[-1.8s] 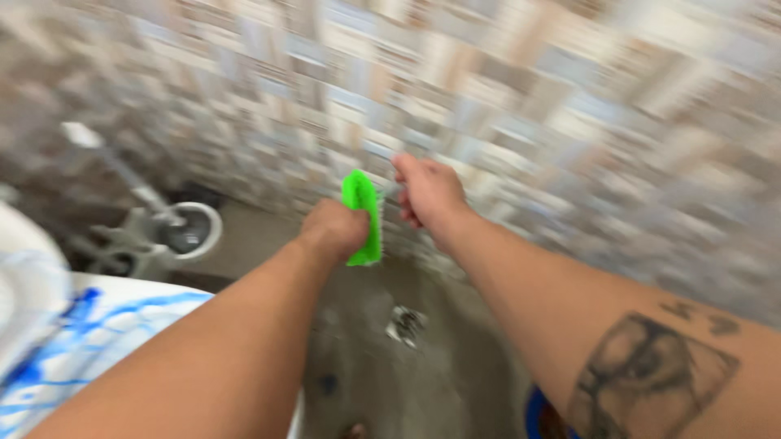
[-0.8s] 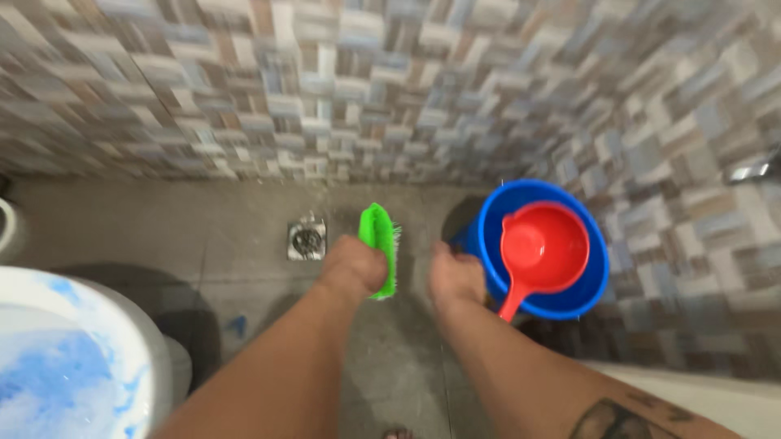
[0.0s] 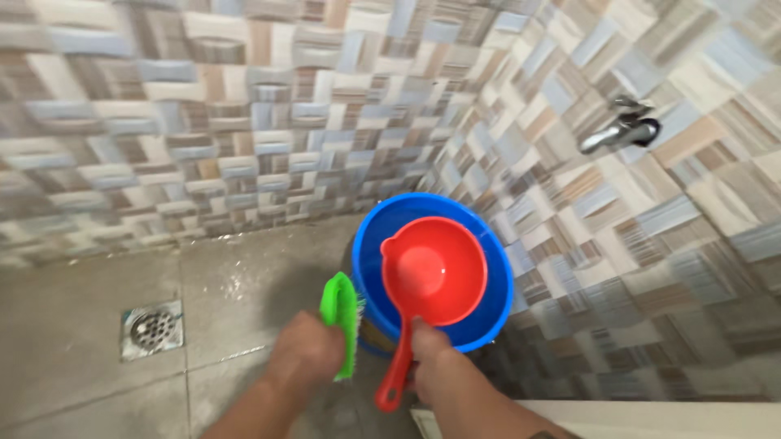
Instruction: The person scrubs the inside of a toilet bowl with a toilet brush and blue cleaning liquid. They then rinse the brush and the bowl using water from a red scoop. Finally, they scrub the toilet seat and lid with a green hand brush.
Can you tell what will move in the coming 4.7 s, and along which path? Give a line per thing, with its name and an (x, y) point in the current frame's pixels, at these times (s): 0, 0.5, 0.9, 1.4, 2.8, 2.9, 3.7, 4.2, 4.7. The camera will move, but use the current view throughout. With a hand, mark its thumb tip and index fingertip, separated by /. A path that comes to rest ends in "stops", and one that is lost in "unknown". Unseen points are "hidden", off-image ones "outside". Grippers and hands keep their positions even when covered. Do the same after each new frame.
green hand scrub brush: (342, 324) (381, 267) (350, 279) (210, 297) (22, 383) (32, 383) (70, 359) (60, 360) (52, 321)
red plastic water scoop: (433, 273) (476, 219) (459, 252) (321, 222) outside outside outside outside outside
left hand: (334, 333)/(329, 331) (376, 275)/(362, 278) (336, 284)/(323, 288) (196, 283)/(216, 283) (0, 382)/(28, 365) (7, 380)/(42, 366) (55, 372)/(91, 356) (51, 358)/(82, 351) (39, 314)/(47, 311)
right hand: (419, 311)/(401, 330) (455, 278)/(488, 257) (454, 284)/(449, 293) (358, 291)/(365, 302) (91, 307)/(140, 304) (62, 310)/(99, 330) outside (5, 215)/(38, 196) (135, 318)/(158, 275)

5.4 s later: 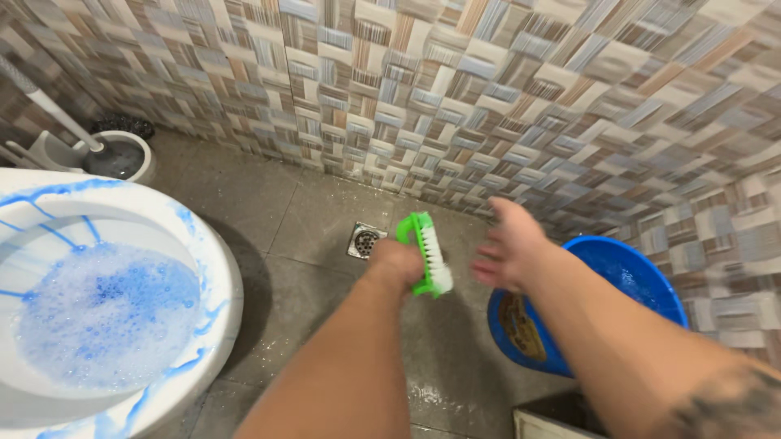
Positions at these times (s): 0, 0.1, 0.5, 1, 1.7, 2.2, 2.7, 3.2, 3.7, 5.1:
green hand scrub brush: (426, 254) (425, 248) (399, 233) (194, 262) (20, 257) (97, 219) (129, 201) (92, 201) (94, 207) (42, 221)
red plastic water scoop: (585, 246) (608, 266) (608, 266) (608, 266) hidden hidden hidden hidden hidden hidden
left hand: (413, 246)/(416, 247) (417, 239)/(421, 239) (391, 244)/(394, 235) (211, 336)/(215, 336) (14, 387)/(37, 391) (46, 332)/(61, 341) (78, 272)/(91, 280) (96, 270)/(108, 278) (65, 260)/(79, 269) outside
right hand: (492, 202)/(491, 233) (451, 195)/(454, 232) (401, 215)/(392, 238) (180, 205)/(159, 258) (1, 229)/outside (85, 193)/(61, 221) (93, 183)/(129, 174) (53, 205)/(91, 190) (57, 216)/(86, 201) (45, 243)/(55, 221)

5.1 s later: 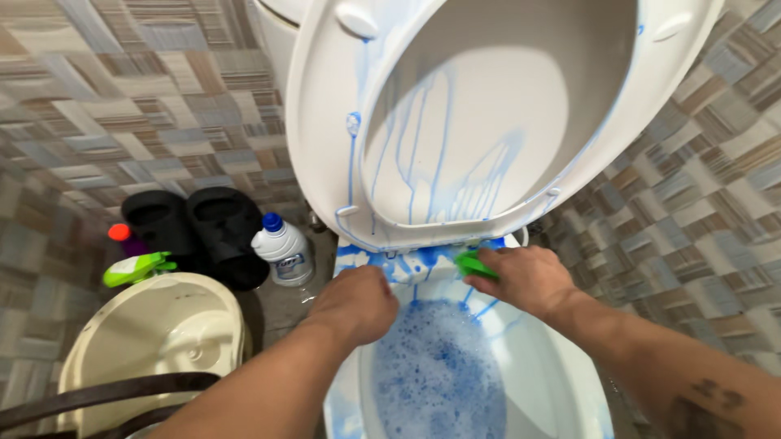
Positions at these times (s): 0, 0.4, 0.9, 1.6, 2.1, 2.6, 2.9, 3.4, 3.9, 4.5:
green hand scrub brush: (486, 266) (507, 251) (499, 243) (441, 251) (361, 251) (342, 262) (334, 254) (334, 258) (337, 242) (354, 266)
left hand: (381, 300)/(380, 297) (380, 297)/(376, 297) (380, 304)/(372, 301) (335, 315)/(332, 311) (315, 333)/(294, 317) (272, 348)/(269, 335) (285, 330)/(278, 320) (290, 293)/(291, 276) (303, 276)/(308, 259) (310, 283)/(311, 256)
right hand: (473, 285)/(485, 268) (483, 259)/(496, 252) (472, 258)/(473, 235) (416, 263)/(423, 251) (335, 274)/(344, 252) (340, 281)/(348, 238) (336, 279)/(324, 247) (334, 299)/(325, 252) (335, 277)/(323, 233) (352, 305)/(335, 256)

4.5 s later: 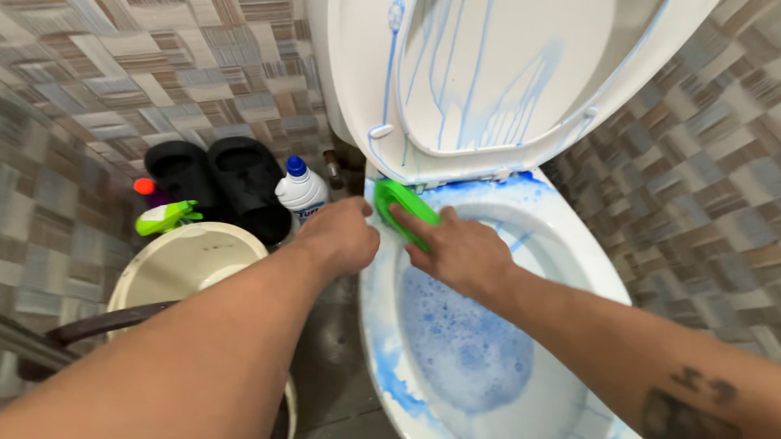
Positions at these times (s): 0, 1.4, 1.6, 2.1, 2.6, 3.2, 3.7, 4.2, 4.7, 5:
green hand scrub brush: (409, 215) (370, 321) (395, 279) (392, 294) (401, 431) (437, 426) (461, 437) outside (585, 435) outside
left hand: (368, 231)/(364, 208) (359, 250)/(370, 230) (364, 271)/(369, 251) (366, 279)/(374, 257) (376, 282)/(382, 263) (388, 304)/(393, 282) (451, 371)/(447, 351) (484, 427)/(477, 405) (507, 400)/(501, 383) (526, 387)/(520, 370)
right hand: (408, 252)/(389, 206) (406, 359)/(388, 336) (400, 317)/(385, 285) (396, 333)/(384, 301) outside/(423, 384) outside/(427, 385) (385, 411)/(416, 385) outside outside outside

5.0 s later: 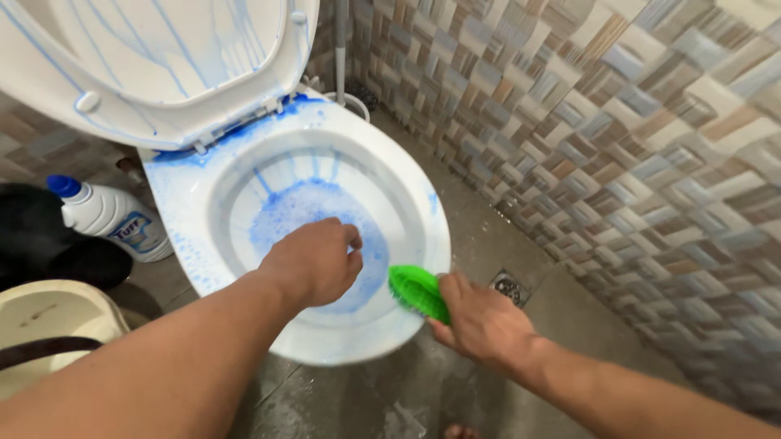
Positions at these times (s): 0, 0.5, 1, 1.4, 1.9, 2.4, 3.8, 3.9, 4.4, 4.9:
green hand scrub brush: (425, 294) (410, 242) (391, 191) (360, 139) (313, 77) outside (185, 12) (204, 30) (308, 144) (381, 110)
white toilet seat: (140, 37) (140, 37) (140, 37) (140, 37) (140, 37) (140, 37) outside outside outside (328, 237)
left hand: (356, 258)/(356, 251) (351, 209)/(350, 203) (341, 156)/(338, 157) (331, 140)/(329, 142) (211, 91)/(215, 97) outside outside outside outside (325, 376)/(350, 309)
right hand: (432, 320)/(448, 287) (424, 265)/(426, 233) (415, 210)/(410, 180) (371, 162)/(371, 131) (300, 110)/(323, 78) outside (161, 13)/(181, 29) (181, 16)/(191, 23) (271, 112)/(297, 140) (353, 82)/(371, 67)

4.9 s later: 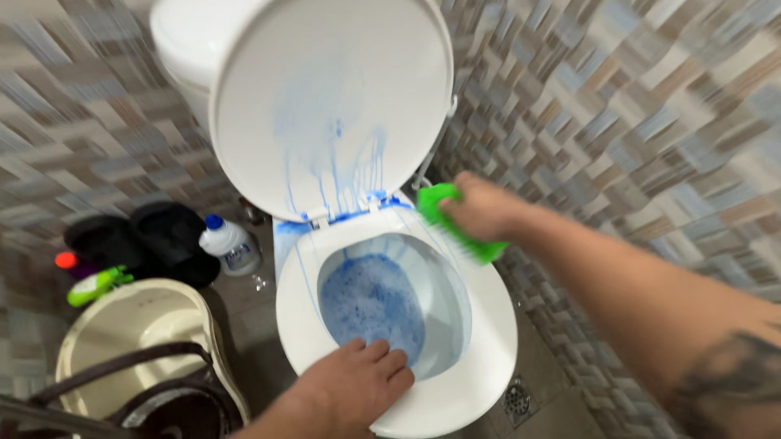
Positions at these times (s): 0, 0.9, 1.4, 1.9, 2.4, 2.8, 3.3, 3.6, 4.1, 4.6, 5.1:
green hand scrub brush: (460, 223) (288, 244) (290, 265) (362, 198) (403, 206) (434, 287) (438, 295) (413, 230) (432, 303) (390, 342) (339, 389)
white toilet seat: (395, 315) (374, 291) stops
left hand: (367, 428)/(399, 380) (269, 296)/(267, 295) (260, 265)/(252, 269) (274, 262)/(277, 242) (312, 243)/(315, 231) (331, 242)/(333, 235) (339, 253)/(342, 246) (364, 256)/(366, 247) (351, 273)/(353, 262) (306, 306)/(317, 296) (286, 286)/(308, 274)
right hand: (447, 201)/(460, 187) (285, 252)/(291, 239) (304, 282)/(299, 275) (355, 194)/(366, 200) (388, 209)/(393, 207) (445, 283)/(439, 275) (433, 290)/(436, 288) (412, 237)/(418, 228) (420, 299)/(421, 284) (369, 351)/(366, 336) (327, 376)/(328, 370)

